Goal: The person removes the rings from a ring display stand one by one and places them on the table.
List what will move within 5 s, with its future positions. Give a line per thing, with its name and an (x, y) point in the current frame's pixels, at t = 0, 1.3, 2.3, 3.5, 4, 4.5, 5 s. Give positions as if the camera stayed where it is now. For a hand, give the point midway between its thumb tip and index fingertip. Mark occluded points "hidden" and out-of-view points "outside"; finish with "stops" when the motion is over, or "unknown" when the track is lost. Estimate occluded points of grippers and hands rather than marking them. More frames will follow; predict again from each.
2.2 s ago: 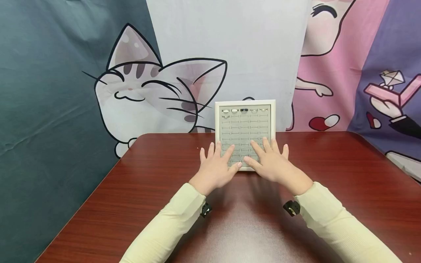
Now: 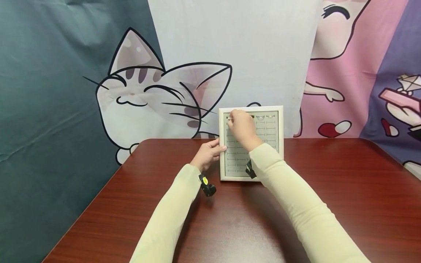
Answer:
gold ring with white face: (229, 118) (230, 120) (278, 135) (305, 174) (308, 181) (307, 183) (307, 185)
right hand: (231, 118) (232, 120) (282, 138) (308, 179) (311, 188) stops

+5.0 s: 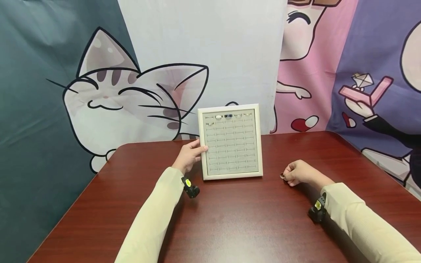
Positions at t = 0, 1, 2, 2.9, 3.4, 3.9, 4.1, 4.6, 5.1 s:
gold ring with white face: (218, 117) (218, 117) (218, 117) (217, 117) (218, 117) (218, 118) (219, 117) (223, 113) (233, 118)
right hand: (285, 180) (257, 140) (221, 122) (219, 119) (219, 119) (219, 118) (219, 119) (224, 116) (234, 121)

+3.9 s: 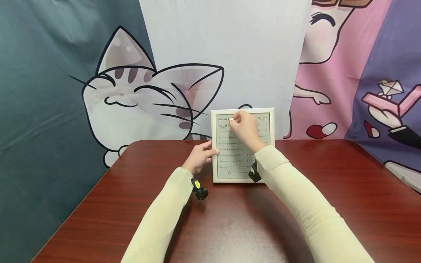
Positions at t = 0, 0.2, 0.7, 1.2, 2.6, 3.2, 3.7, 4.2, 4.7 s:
gold ring with white face: (232, 120) (232, 119) (237, 116) (246, 120) (289, 148) (296, 162) (306, 168) (309, 175) (309, 182)
right hand: (232, 121) (232, 121) (238, 118) (247, 124) (288, 153) (298, 168) (308, 174) (309, 181) (309, 188)

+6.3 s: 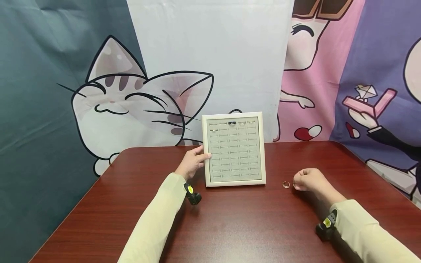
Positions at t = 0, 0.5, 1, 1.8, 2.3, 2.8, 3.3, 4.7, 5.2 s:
right hand: (294, 183) (280, 171) (264, 151) (242, 135) (238, 128) (234, 125) stops

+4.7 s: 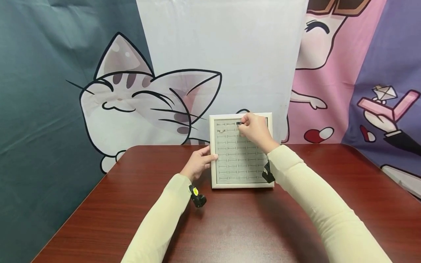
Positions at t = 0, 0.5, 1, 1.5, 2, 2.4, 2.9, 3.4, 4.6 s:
dark blue wide ring: (239, 123) (240, 123) (246, 119) (250, 127) (264, 143) (271, 151) (283, 165) (295, 178) (301, 197)
right hand: (242, 125) (243, 125) (247, 126) (252, 134) (266, 150) (273, 158) (285, 172) (298, 186) (305, 204)

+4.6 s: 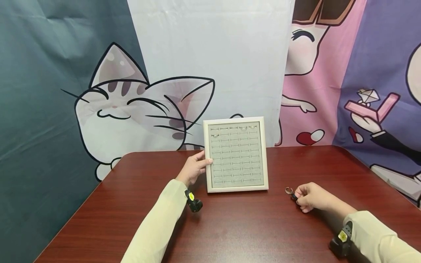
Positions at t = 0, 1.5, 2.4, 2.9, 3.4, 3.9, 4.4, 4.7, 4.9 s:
right hand: (298, 204) (291, 186) (268, 164) (258, 148) (249, 135) (247, 130) stops

